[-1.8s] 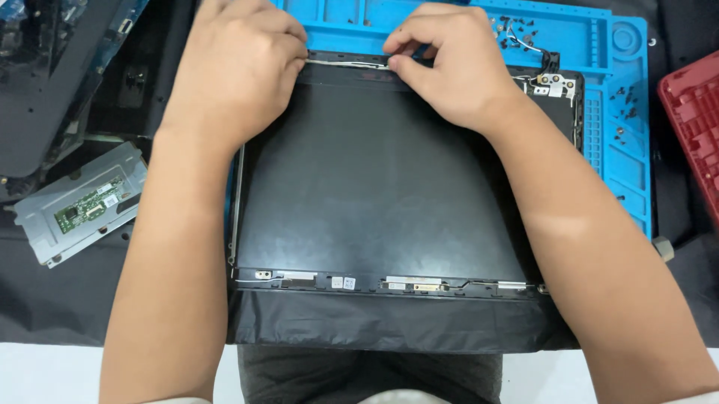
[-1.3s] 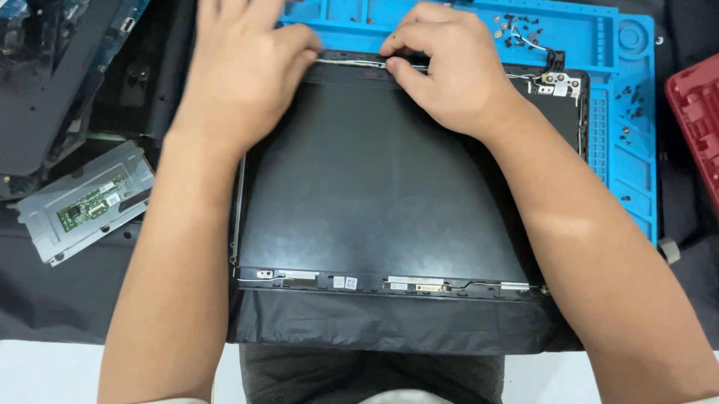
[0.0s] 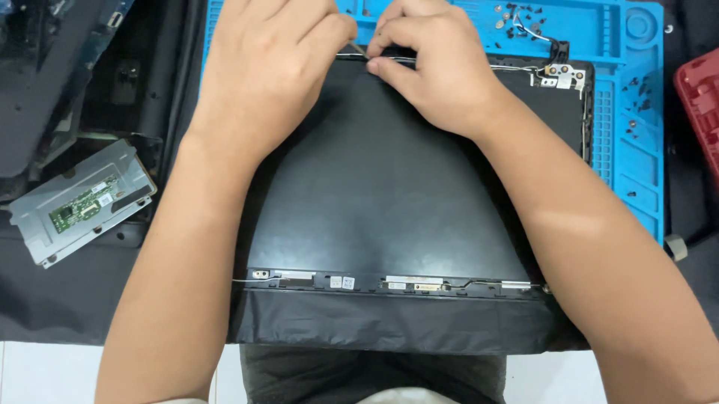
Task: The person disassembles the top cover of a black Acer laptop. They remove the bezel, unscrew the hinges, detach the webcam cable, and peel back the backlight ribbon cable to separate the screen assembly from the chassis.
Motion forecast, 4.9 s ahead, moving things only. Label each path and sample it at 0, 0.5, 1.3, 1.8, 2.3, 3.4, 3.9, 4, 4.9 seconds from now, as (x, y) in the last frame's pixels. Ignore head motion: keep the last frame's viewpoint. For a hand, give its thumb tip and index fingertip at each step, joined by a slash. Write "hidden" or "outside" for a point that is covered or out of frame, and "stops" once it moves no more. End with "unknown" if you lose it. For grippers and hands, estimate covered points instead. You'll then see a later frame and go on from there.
gray display cable with connectors: (355, 46) (367, 55) (395, 67) (405, 64) (402, 53) (455, 63) (450, 72) (456, 73) (338, 63)
left hand: (320, 49)/(330, 41) (337, 57)/(328, 68) (363, 57)/(356, 60) (386, 66)/(371, 71) (380, 44)/(374, 50) (437, 72)/(422, 69) (439, 78)/(428, 73) (442, 79)/(430, 72) (446, 71)/(434, 69)
right hand: (378, 67)/(381, 58) (380, 60)/(388, 53) (418, 38)/(405, 33) (416, 42)/(405, 37) (425, 56)/(415, 49) (467, 69)/(462, 64) (453, 72)/(455, 70) (456, 77)/(459, 70) (456, 82)/(460, 78)

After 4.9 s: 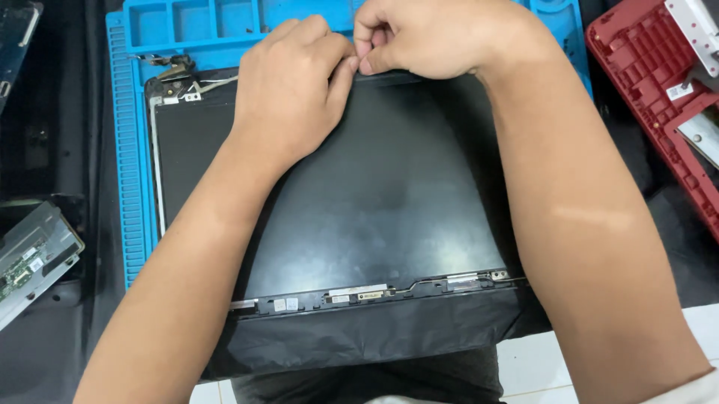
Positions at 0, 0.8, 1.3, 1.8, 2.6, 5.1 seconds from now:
black LCD screen panel: (333, 183) (333, 183) (333, 183) (333, 183) (331, 182) (343, 1)
gray display cable with connectors: (225, 81) (221, 49) (298, 59) (278, 59) (278, 59) (383, 44)
left hand: (349, 61)/(336, 62) (351, 62)/(340, 61) (301, 270)/(293, 203) (240, 289)/(198, 235) (233, 284)/(208, 264) (266, 15)/(266, 17)
right hand: (369, 68)/(373, 63) (389, 64)/(383, 49) (386, 66)/(377, 39) (449, 221)/(440, 162) (480, 258)/(488, 256) (403, 60)/(409, 49)

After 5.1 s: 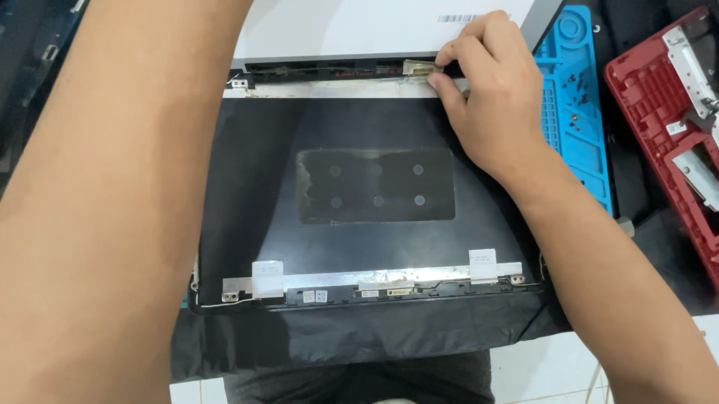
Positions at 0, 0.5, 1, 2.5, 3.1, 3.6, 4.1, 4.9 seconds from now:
black LCD screen panel: (382, 28) (415, 41) (479, 67) hidden outside outside outside outside
gray display cable with connectors: (418, 68) (410, 89) (272, 121) stops
right hand: (440, 83)/(450, 73) (435, 100)/(441, 101) (631, 50)/(627, 44) unknown

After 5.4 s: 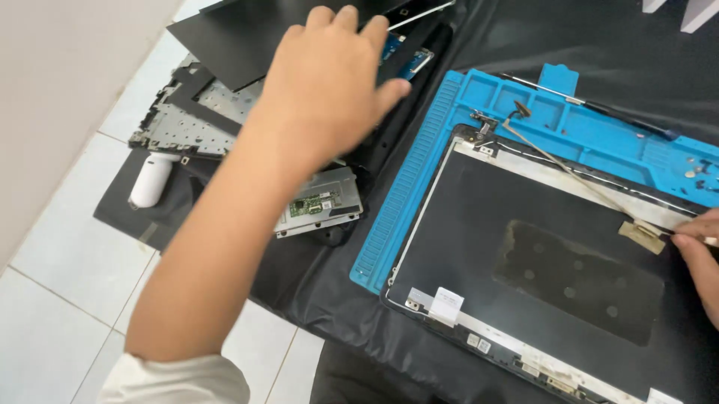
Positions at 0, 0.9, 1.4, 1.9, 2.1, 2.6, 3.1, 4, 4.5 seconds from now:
left hand: (404, 89)/(375, 42) (684, 245)/(677, 228) (679, 219)/(693, 212) (681, 224)/(673, 217) (691, 225)/(683, 220) (687, 224)/(680, 220) (680, 222)/(683, 219) (655, 219)/(657, 214) (676, 223)/(695, 213)

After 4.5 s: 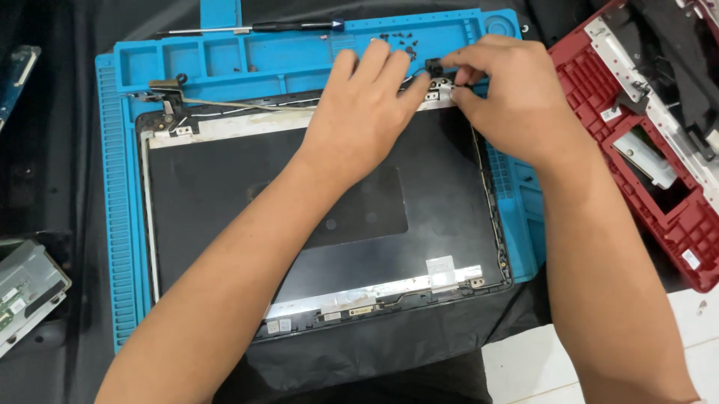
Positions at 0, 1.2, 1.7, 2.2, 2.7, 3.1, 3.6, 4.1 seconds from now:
gray display cable with connectors: (256, 107) (256, 107) (325, 82) (326, 78) (322, 74) (318, 81) stops
thin gray webcam wire: (485, 180) (484, 176) (480, 161) (485, 157) (485, 164) (487, 158) (484, 165) (483, 165)
left hand: (402, 102)/(409, 85) (438, 86)/(443, 70) (442, 128)/(434, 115) (441, 135)/(450, 105) (450, 136)/(467, 121) (455, 131)/(452, 131) (454, 130)/(452, 127) (449, 130)/(458, 119)
right hand: (459, 93)/(448, 67) (459, 87)/(462, 76) (473, 74)/(478, 69) (475, 85)/(479, 71) (463, 83)/(469, 67) (472, 79)/(482, 50) (485, 153)/(489, 141) (476, 168)/(489, 161)

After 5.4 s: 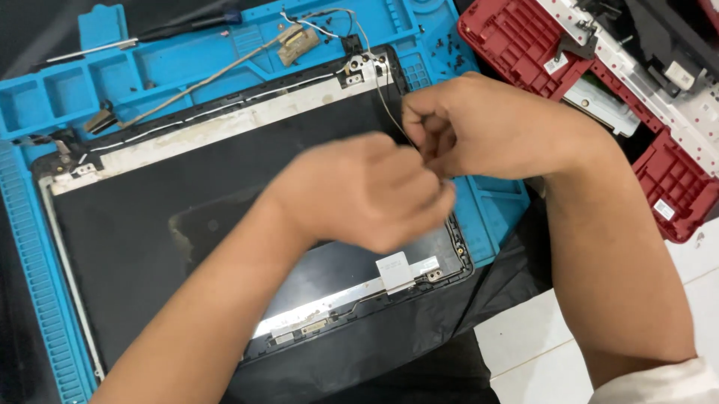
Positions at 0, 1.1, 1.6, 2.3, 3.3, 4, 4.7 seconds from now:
thin gray webcam wire: (393, 118) (401, 142) (395, 140) (408, 149) (395, 156) (403, 153) (397, 155)
left hand: (415, 193)/(426, 178) (429, 229)/(414, 225) (432, 231)/(418, 226) (441, 234)/(418, 229) (421, 251)/(416, 244) (430, 246)/(417, 251) (427, 247)/(419, 239)
right hand: (433, 173)/(432, 151) (422, 166)/(420, 145) (468, 250)/(470, 237) (466, 251)/(469, 244) (467, 234)/(463, 229) (467, 251)/(460, 243) (459, 254)/(456, 246)

